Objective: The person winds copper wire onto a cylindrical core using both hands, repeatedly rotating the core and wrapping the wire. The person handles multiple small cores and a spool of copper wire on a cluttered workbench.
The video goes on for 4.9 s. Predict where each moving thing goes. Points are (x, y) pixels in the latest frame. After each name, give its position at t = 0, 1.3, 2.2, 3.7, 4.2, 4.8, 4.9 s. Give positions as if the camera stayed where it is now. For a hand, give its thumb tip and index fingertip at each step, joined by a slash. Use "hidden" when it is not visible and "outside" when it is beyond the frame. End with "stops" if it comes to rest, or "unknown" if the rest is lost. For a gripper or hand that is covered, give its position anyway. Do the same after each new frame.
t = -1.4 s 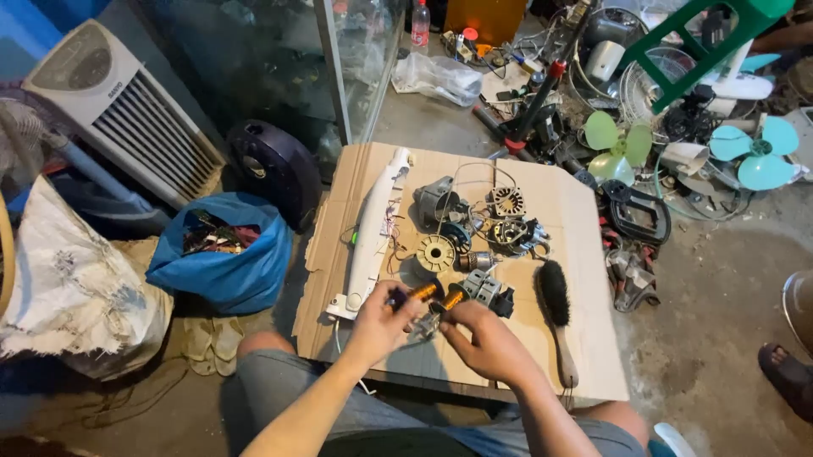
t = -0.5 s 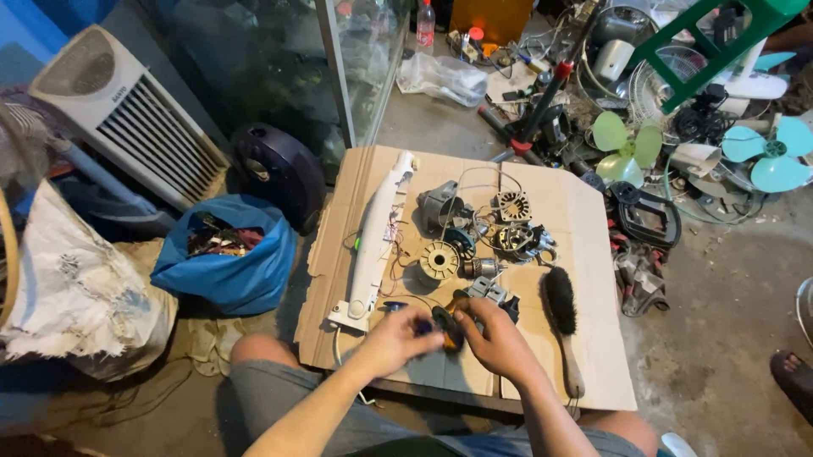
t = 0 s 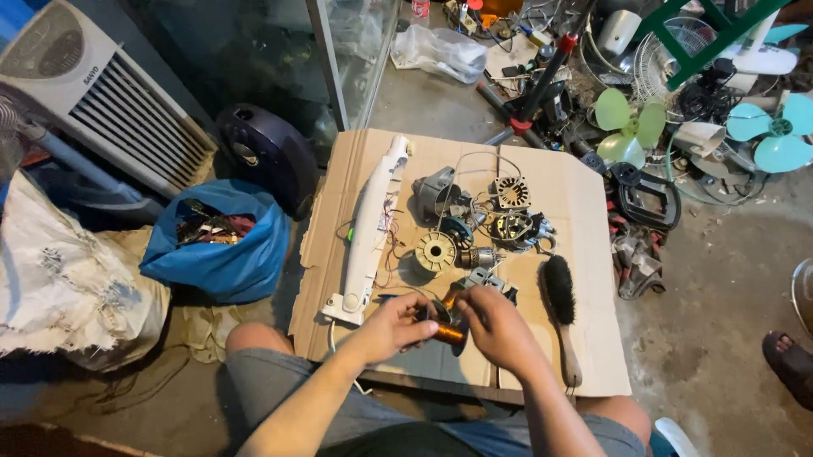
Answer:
blue spool of copper wire: (445, 333) (441, 313) (437, 297) (431, 291) (434, 289) (432, 298) (439, 340)
left hand: (437, 330)/(435, 320) (447, 323)/(438, 306) (434, 298)/(426, 292) (425, 293)/(422, 279) (431, 295)/(428, 277) (423, 295)/(428, 286) (429, 320)/(439, 312)
right hand: (461, 305)/(456, 307) (468, 305)/(467, 303) (462, 318)/(461, 326) (446, 331)/(452, 342) (442, 342)/(438, 342) (447, 341)/(447, 339) (454, 305)/(450, 302)

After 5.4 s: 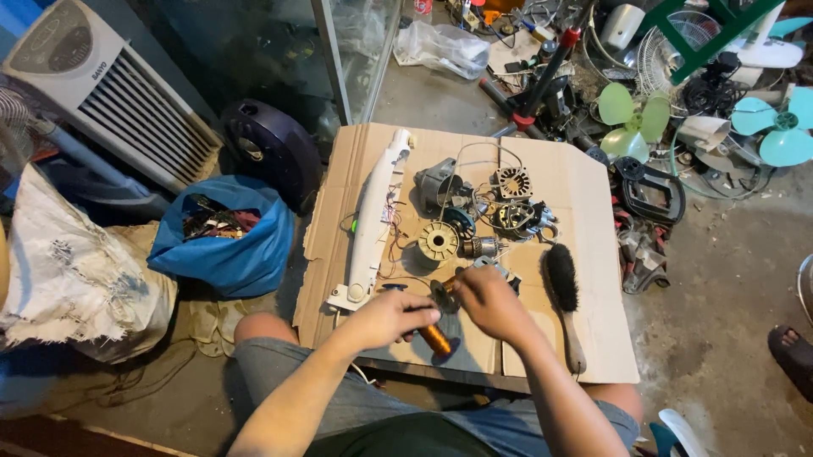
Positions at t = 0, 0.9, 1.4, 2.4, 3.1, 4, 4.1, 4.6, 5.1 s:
blue spool of copper wire: (434, 338) (433, 348) (440, 335) (434, 308) (436, 315) (437, 300) (432, 304) (437, 305) (446, 334)
left hand: (439, 317)/(440, 322) (430, 325)/(434, 319) (433, 316)/(437, 306) (430, 294)/(439, 280) (434, 302)/(432, 281) (439, 308)/(436, 274) (433, 312)/(432, 283) (421, 321)/(430, 287) (427, 343)/(444, 302)
right hand: (454, 285)/(462, 302) (456, 292)/(453, 293) (460, 296)/(452, 302) (447, 305)/(443, 305) (449, 299)/(443, 301) (451, 296)/(452, 301) (446, 302)/(450, 308) (454, 294)/(449, 301) (462, 313)/(460, 306)

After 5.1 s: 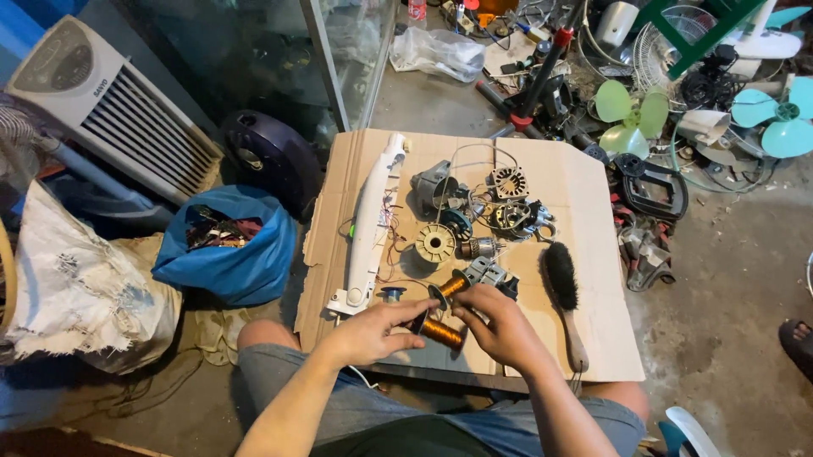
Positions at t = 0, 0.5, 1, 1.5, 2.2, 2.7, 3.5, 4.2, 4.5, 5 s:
blue spool of copper wire: (441, 333) (446, 332) (443, 329) (443, 320) (421, 274) (436, 302) (434, 295) (432, 299) (442, 330) (439, 332)
left hand: (422, 343)/(439, 302) (430, 346)/(444, 308) (427, 341)/(442, 305) (428, 335)/(443, 305) (423, 301)/(408, 261) (430, 325)/(427, 286) (425, 317)/(427, 284) (419, 314)/(423, 282) (427, 339)/(439, 310) (423, 342)/(440, 314)
right hand: (457, 312)/(455, 305) (465, 310)/(462, 308) (463, 305)/(462, 307) (471, 305)/(466, 306) (446, 323)/(450, 328) (456, 326)/(458, 328) (461, 331)/(463, 337) (458, 319)/(460, 316) (467, 313)/(466, 310) (468, 311)/(467, 311)

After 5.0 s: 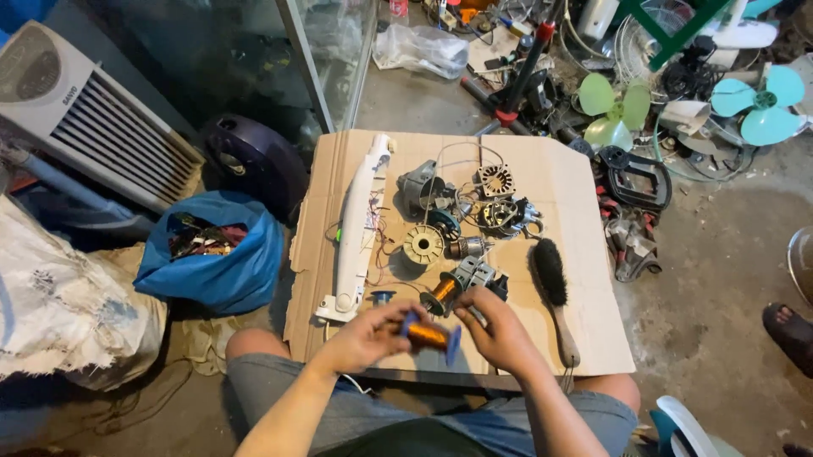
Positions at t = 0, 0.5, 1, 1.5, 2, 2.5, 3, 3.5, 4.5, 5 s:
blue spool of copper wire: (429, 335) (420, 297) (413, 285) (406, 277) (425, 311) (433, 331) (436, 335) (431, 326) (402, 282) (404, 285)
left hand: (413, 347)/(430, 317) (409, 313)/(412, 287) (407, 305)/(402, 272) (403, 299)/(399, 269) (415, 331)/(427, 291) (415, 339)/(429, 309) (417, 344)/(435, 313) (412, 336)/(429, 310) (396, 304)/(389, 274) (401, 312)/(394, 276)
right hand: (458, 312)/(457, 312) (449, 321)/(453, 324) (446, 329)/(449, 332) (438, 330)/(441, 328) (456, 316)/(445, 313) (455, 306)/(448, 303) (472, 293)/(469, 292) (462, 306)/(458, 307) (453, 320)/(450, 322) (447, 332)/(451, 338)

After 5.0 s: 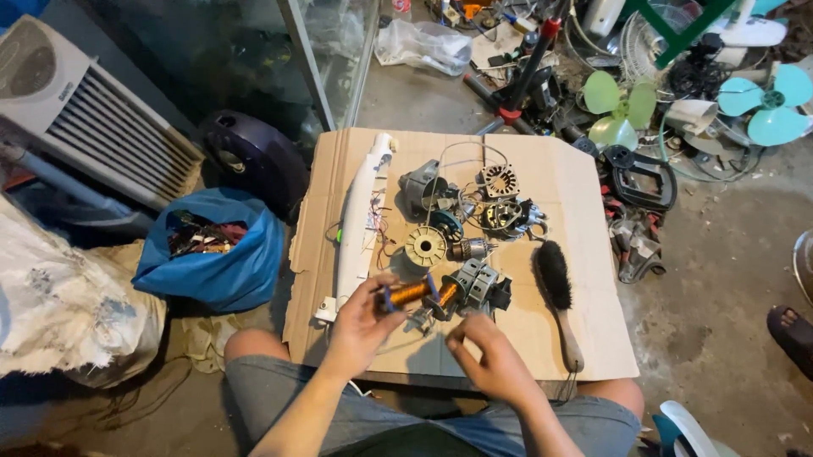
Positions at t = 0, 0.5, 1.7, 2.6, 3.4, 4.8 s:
blue spool of copper wire: (408, 293) (423, 308) (437, 340) (434, 338) (434, 347) (434, 346)
left hand: (404, 321)/(398, 284) (413, 331)/(418, 295) (422, 353)/(431, 309) (418, 356)/(429, 323) (416, 365)/(428, 330) (420, 364)/(432, 332)
right hand: (450, 341)/(454, 347) (455, 346)/(457, 351) (464, 321)/(462, 318) (463, 322)/(459, 317) (461, 332)/(459, 331) (457, 343)/(453, 339)

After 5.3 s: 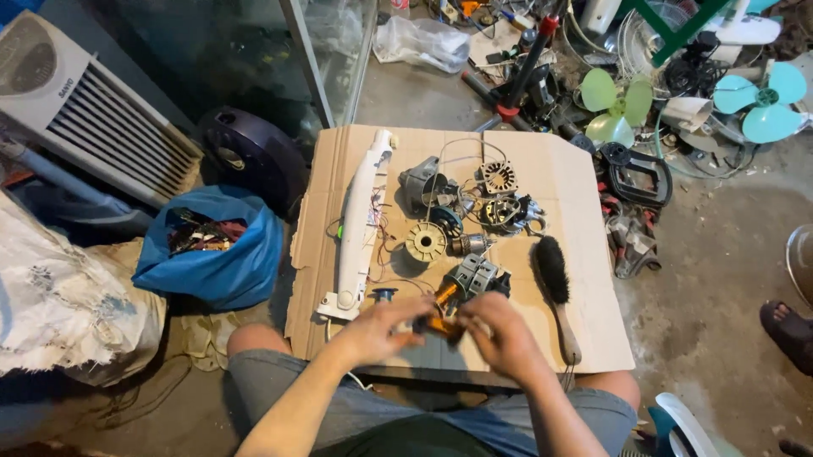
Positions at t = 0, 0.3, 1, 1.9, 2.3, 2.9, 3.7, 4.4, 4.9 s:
blue spool of copper wire: (438, 325) (431, 291) (443, 349) (439, 344) (433, 302) (444, 343) (438, 331) (428, 327) (446, 313)
left hand: (425, 343)/(441, 312) (418, 319)/(422, 281) (422, 365)/(438, 322) (419, 366)/(438, 325) (421, 330)/(426, 287) (425, 357)/(436, 317) (424, 315)/(430, 312) (427, 325)/(423, 285) (456, 341)/(433, 291)
right hand: (464, 321)/(460, 319) (445, 337)/(445, 337) (462, 313)/(460, 314) (462, 328)/(459, 326) (452, 332)/(453, 332) (460, 314)/(454, 307) (457, 291)/(456, 294) (439, 320)/(433, 318) (465, 312)/(460, 311)

